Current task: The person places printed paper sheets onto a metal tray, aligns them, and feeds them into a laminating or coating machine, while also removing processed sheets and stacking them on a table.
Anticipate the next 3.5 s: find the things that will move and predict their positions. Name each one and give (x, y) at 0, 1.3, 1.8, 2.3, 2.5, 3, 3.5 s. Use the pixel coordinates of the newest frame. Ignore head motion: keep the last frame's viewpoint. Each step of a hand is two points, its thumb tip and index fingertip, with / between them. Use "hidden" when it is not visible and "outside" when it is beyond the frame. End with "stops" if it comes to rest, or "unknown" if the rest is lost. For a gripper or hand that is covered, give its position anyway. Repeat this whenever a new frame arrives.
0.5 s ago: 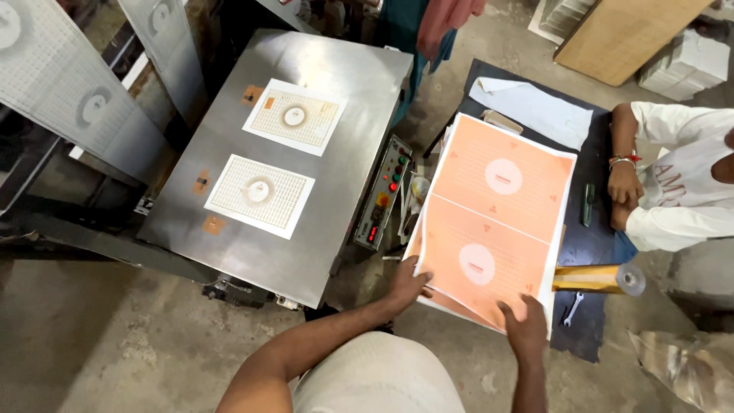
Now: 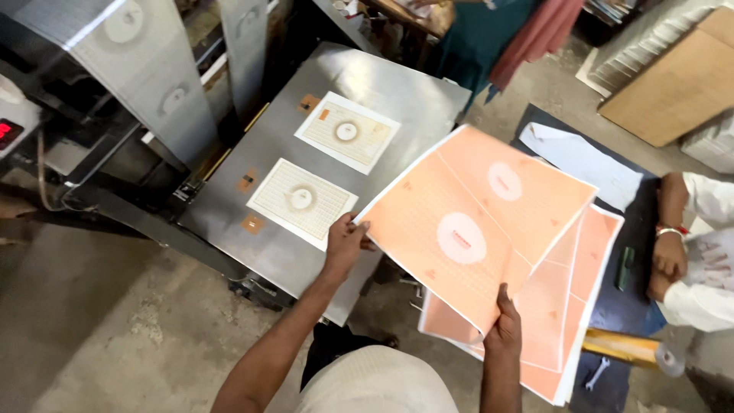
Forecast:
peach printed paper sheet: (479, 216) hidden hidden hidden (595, 162) (476, 221) (399, 167)
peach printed paper sheet: (539, 301) (542, 296) (529, 317) (520, 364) (526, 360) (550, 247) (550, 247)
left hand: (368, 221)/(369, 215) (493, 294)/(517, 278) (499, 292)/(523, 276) (512, 244)/(515, 234) (442, 237)/(458, 237) (370, 263)/(372, 256) (310, 213)/(308, 213)

